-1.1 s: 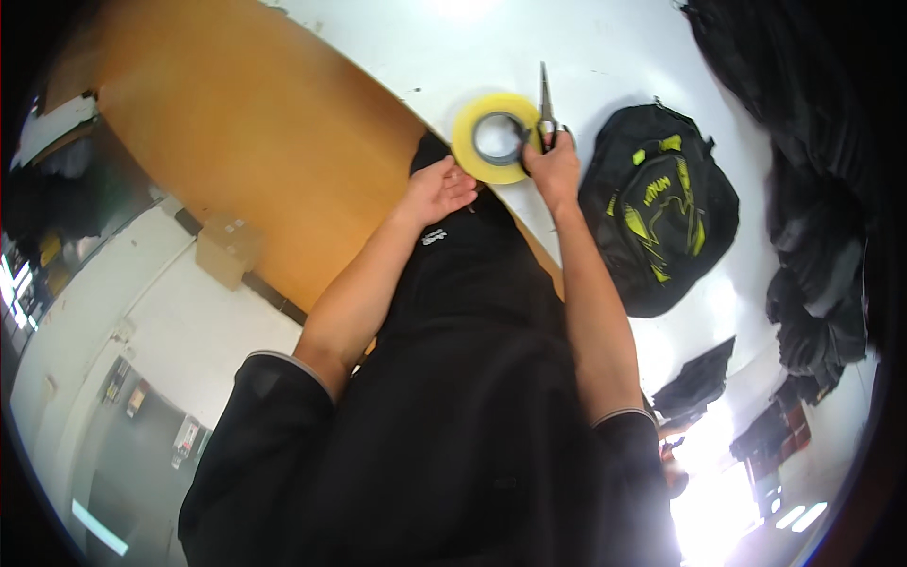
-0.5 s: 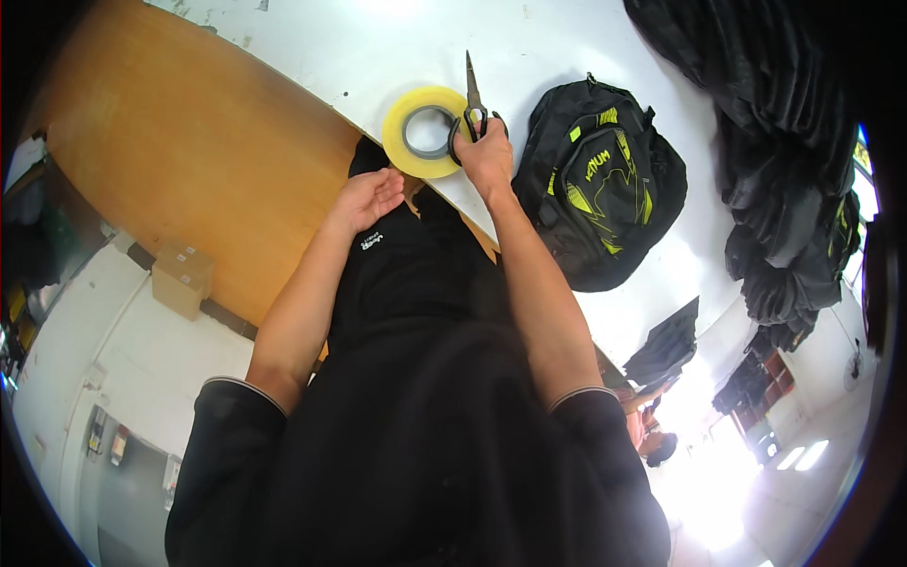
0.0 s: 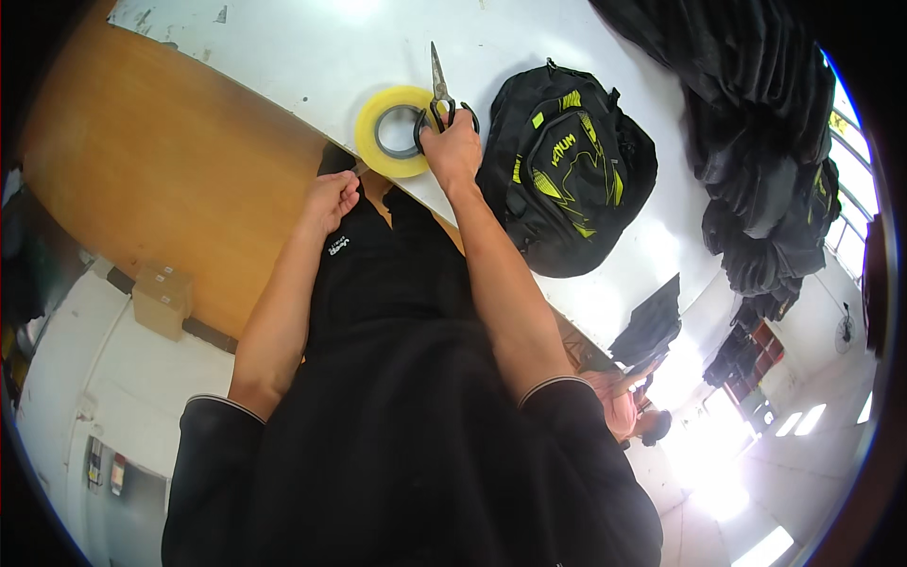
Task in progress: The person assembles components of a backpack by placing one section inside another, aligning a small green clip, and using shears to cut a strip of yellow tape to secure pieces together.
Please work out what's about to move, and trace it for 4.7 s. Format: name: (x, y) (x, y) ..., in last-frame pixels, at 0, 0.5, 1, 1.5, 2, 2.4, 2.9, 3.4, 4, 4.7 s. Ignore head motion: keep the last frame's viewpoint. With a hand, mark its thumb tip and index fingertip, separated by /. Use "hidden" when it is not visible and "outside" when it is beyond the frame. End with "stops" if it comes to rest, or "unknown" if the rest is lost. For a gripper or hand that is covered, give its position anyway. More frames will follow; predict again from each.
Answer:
black-handled shears: (441, 96) (457, 104) (421, 209) (444, 171) (416, 185) (411, 188) (350, 197) (355, 186) (357, 122) (368, 126)
yellow tape roll: (398, 130) (413, 131) (420, 131) (419, 131) (420, 131) (420, 129) (419, 129) (418, 128) (417, 121) (423, 118)
left hand: (349, 169)/(352, 171) (354, 169)/(357, 171) (363, 173)/(365, 173) (364, 175)/(368, 173) (368, 180)/(371, 175) (368, 178)/(373, 173) (369, 176)/(375, 171) (366, 173)/(367, 165) (371, 166)/(380, 171) (383, 175)/(382, 174)
right hand: (428, 128)/(449, 120) (445, 129)/(469, 127) (415, 227)/(428, 207) (449, 194)/(452, 149) (397, 203)/(417, 202) (391, 202)/(411, 202) (357, 231)/(356, 229) (351, 178)/(361, 206) (343, 130)/(345, 129) (356, 156)/(353, 134)

